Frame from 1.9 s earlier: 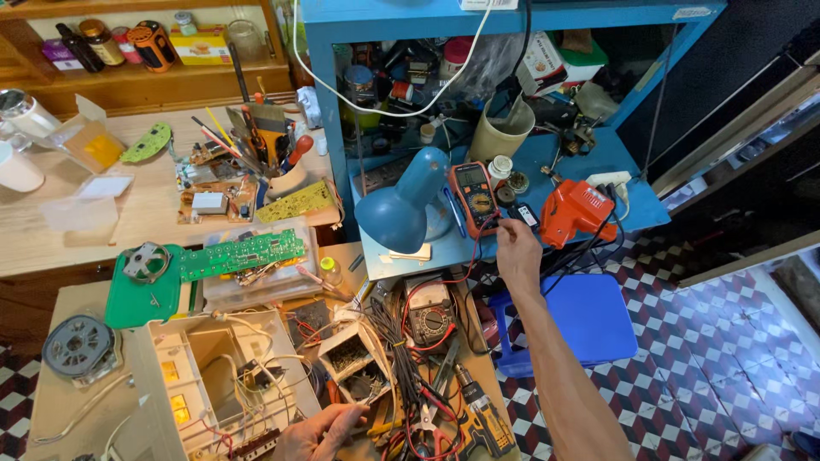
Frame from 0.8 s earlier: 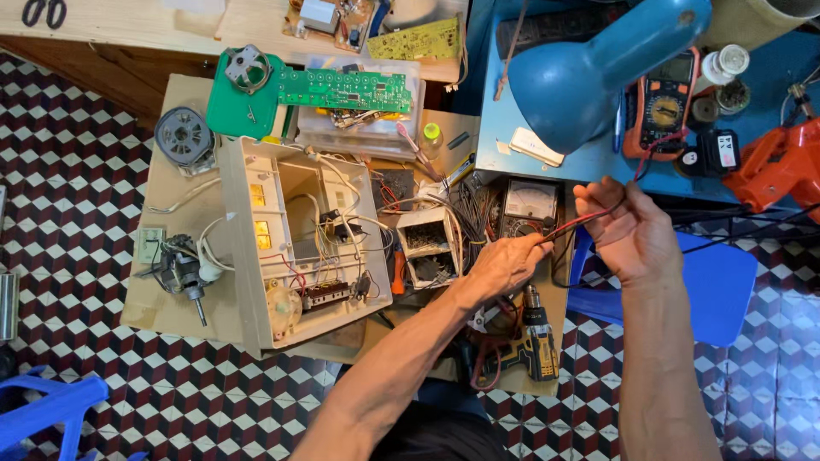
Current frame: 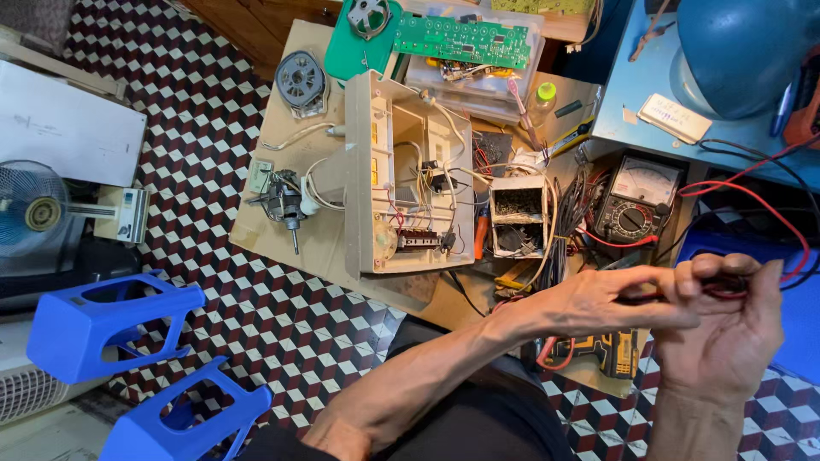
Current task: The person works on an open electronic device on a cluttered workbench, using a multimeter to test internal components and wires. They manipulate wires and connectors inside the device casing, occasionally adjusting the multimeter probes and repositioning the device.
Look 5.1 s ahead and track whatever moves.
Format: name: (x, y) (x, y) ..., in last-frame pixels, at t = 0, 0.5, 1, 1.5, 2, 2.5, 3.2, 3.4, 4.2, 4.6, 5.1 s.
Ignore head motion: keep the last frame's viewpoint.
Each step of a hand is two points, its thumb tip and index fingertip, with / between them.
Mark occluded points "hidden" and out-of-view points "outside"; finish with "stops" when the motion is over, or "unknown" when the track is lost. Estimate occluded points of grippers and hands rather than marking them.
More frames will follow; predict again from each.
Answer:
red multimeter probe: (666, 295) (482, 292) (607, 250) (501, 257) (505, 214) (491, 213) (490, 214) (491, 220) (472, 244) stops
black multimeter probe: (643, 301) (468, 300) (587, 264) (463, 252) (433, 278) (437, 290) (453, 306) (457, 316) (443, 322) (447, 317) (443, 303)
left hand: (664, 317)/(675, 278) (588, 342)/(573, 332) (593, 426)/(598, 410) (472, 244)/(488, 234) (425, 248)/(445, 233) (428, 263)/(438, 254) (438, 285)/(455, 275) (439, 291)/(453, 283) (416, 302)/(430, 297) (421, 294)/(434, 291) (435, 274)/(453, 268)
right hand: (777, 278)/(729, 291) outside/(758, 284) (591, 247)/(556, 243) (490, 264)/(478, 261) (513, 197)/(499, 187) (498, 201)/(484, 192) (495, 198)/(483, 190) (497, 198)/(484, 193) (450, 241)/(448, 241) (453, 241)/(450, 245) (452, 237)/(450, 238)

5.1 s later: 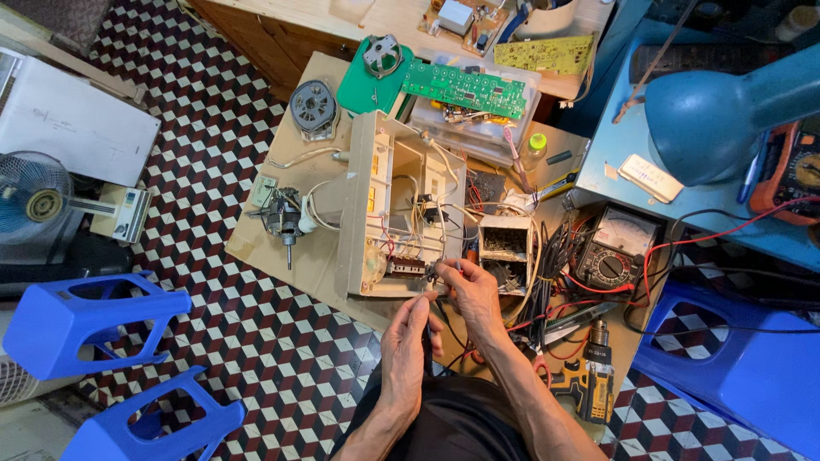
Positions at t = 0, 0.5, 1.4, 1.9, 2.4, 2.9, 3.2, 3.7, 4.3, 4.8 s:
red multimeter probe: (461, 271) (481, 255) (481, 245) (479, 248) (480, 245) (476, 245) (480, 243) (486, 261) (490, 244) (492, 247)
black multimeter probe: (425, 330) (430, 324) (409, 339) (428, 303) (430, 302) (429, 300) (431, 302) (418, 303) (448, 307) (443, 304)
left hand: (420, 301)/(438, 297) (417, 297)/(429, 283) (407, 314)/(418, 297) (421, 284)/(433, 285) (422, 284)/(435, 285) (420, 284)/(432, 281) (419, 284)/(425, 276) (404, 282)/(407, 274) (436, 283)/(445, 279) (434, 287)/(445, 283)
right hand: (441, 267)/(438, 269) (485, 239)/(472, 226) (488, 230)/(479, 220) (484, 234)/(475, 223) (485, 233)/(474, 221) (484, 233)/(475, 222) (489, 229)/(481, 221) (489, 234)/(477, 224) (495, 234)/(485, 223) (494, 231)/(485, 220)

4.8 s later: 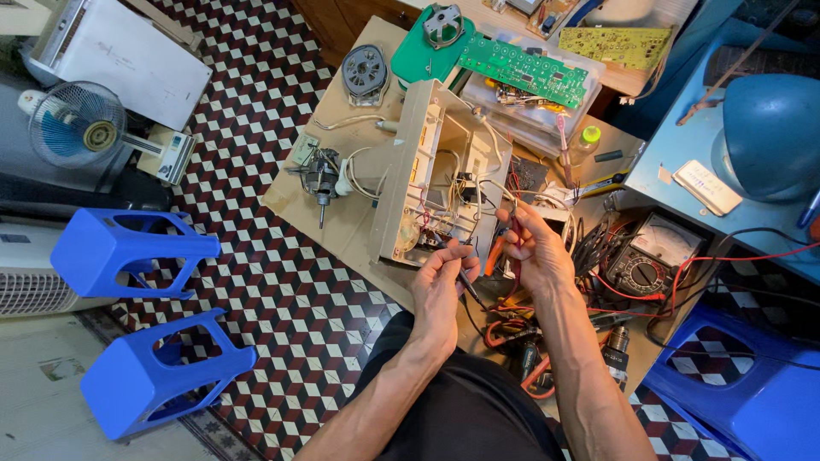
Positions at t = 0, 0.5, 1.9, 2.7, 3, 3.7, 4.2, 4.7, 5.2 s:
red multimeter probe: (516, 228) (515, 226) (501, 221) (503, 225) (512, 225) (533, 253) (501, 260) stops
black multimeter probe: (460, 274) (463, 280) (453, 280) (439, 280) (458, 278) (479, 320) (489, 310) (491, 305) (494, 305)
left hand: (454, 256)/(465, 254) (458, 259)/(470, 253) (446, 251)/(453, 239) (430, 253)/(433, 244) (458, 256)/(460, 243) (476, 292)/(477, 286) (477, 289)/(483, 283) stops
right hand: (522, 212)/(513, 201) (523, 210)/(513, 199) (515, 205)/(509, 204) (517, 207)/(506, 197) (520, 208)/(514, 208) (535, 230)/(527, 225) (502, 262)/(495, 245) (498, 258)/(495, 252) (497, 258)/(492, 254)

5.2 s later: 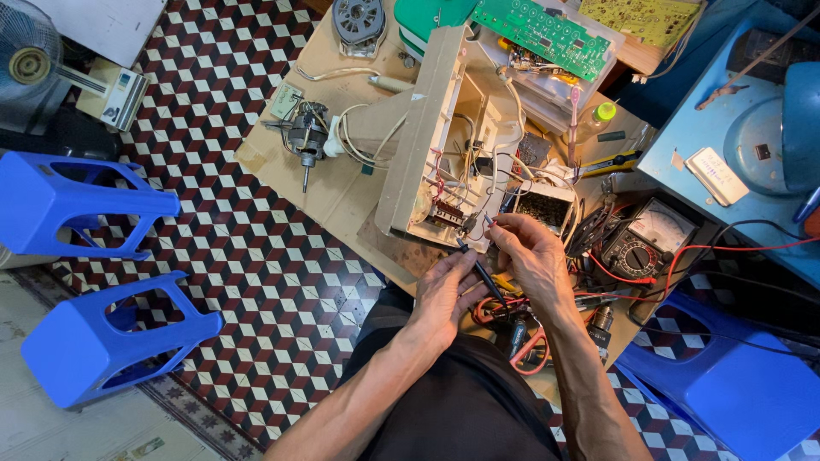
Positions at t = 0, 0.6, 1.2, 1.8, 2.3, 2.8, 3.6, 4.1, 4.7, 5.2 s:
red multimeter probe: (497, 232) (496, 233) (507, 262) (508, 252) (511, 254) (511, 252) (471, 214) (462, 213) (449, 211) (463, 216)
black multimeter probe: (487, 278) (486, 275) (481, 260) (481, 250) (482, 251) (483, 250) hidden hidden hidden hidden
left hand: (468, 255)/(470, 255) (467, 250)/(473, 252) (470, 247)/(478, 253) (473, 246)/(484, 243) (478, 248)/(487, 241) (473, 244)/(485, 239) (469, 246)/(478, 246) (471, 242)/(481, 245) (456, 246)/(460, 249) (454, 241)/(458, 238)
right hand: (497, 230)/(491, 225) (495, 231)/(489, 224) (486, 273)/(502, 256) (491, 256)/(494, 250) (495, 259)/(495, 252) (496, 259)/(496, 252) (465, 217)/(464, 204) (459, 215)/(460, 204) (453, 215)/(453, 208) (463, 220)/(459, 215)

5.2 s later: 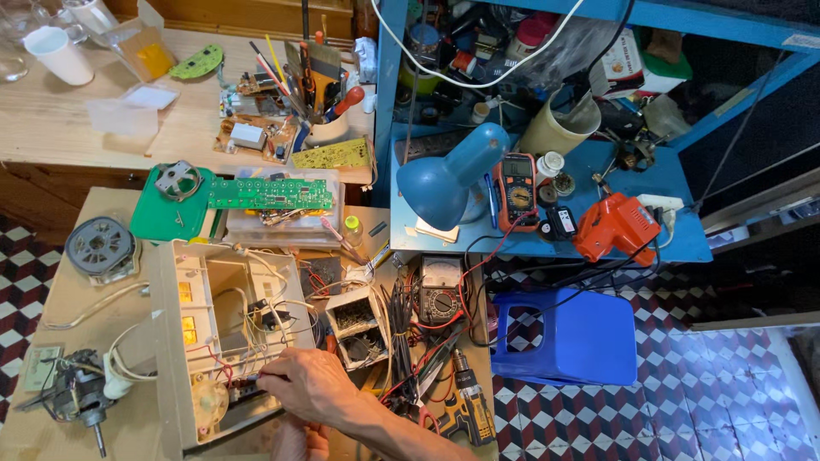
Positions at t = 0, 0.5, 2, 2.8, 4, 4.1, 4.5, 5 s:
beige plastic fan base casing: (233, 339) (233, 339) (233, 339) (245, 317) stops
red multimeter probe: (265, 378) (265, 374) (276, 373) (340, 367) (318, 391) stops
left hand: (300, 387)/(304, 381) (300, 393)/(303, 382) (314, 385)/(325, 379) (245, 422)/(220, 397) (253, 408)/(233, 386) (252, 407)/(237, 387) (250, 408)/(234, 389) (257, 407)/(235, 390)
right hand: (265, 383)/(264, 377) (262, 382)/(262, 375) (267, 379)/(271, 367) (326, 369)/(331, 391) (304, 393)/(306, 410) stops

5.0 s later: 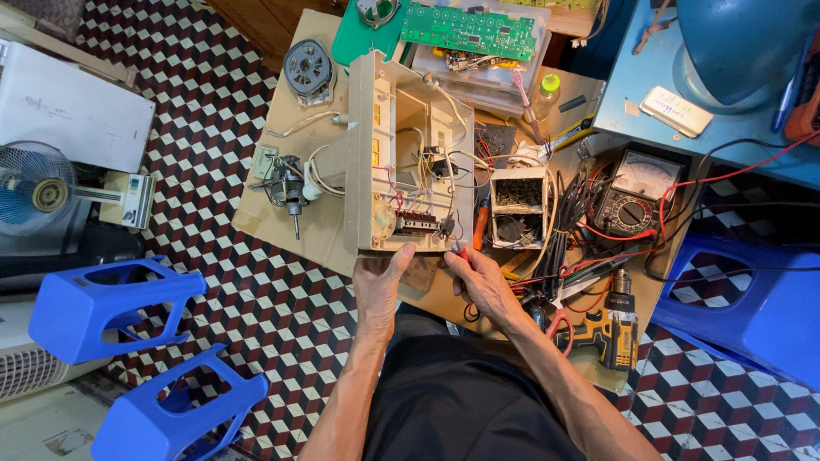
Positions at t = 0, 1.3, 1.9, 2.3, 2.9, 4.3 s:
red multimeter probe: (463, 256) (463, 265) (500, 244) (467, 250) (441, 245) (440, 247)
black multimeter probe: hidden (449, 289) (435, 156) (445, 168) (446, 174) (446, 176)
left hand: (409, 250)/(392, 229) (428, 303)/(441, 278) (423, 176)/(419, 161) (437, 187)/(434, 164) (441, 192)/(437, 166) (441, 195)/(439, 170)
right hand: (450, 253)/(449, 269) (449, 257)/(436, 249) (504, 261)/(509, 222) (459, 265)/(470, 239) (438, 251)/(440, 237) (439, 254)/(441, 239)

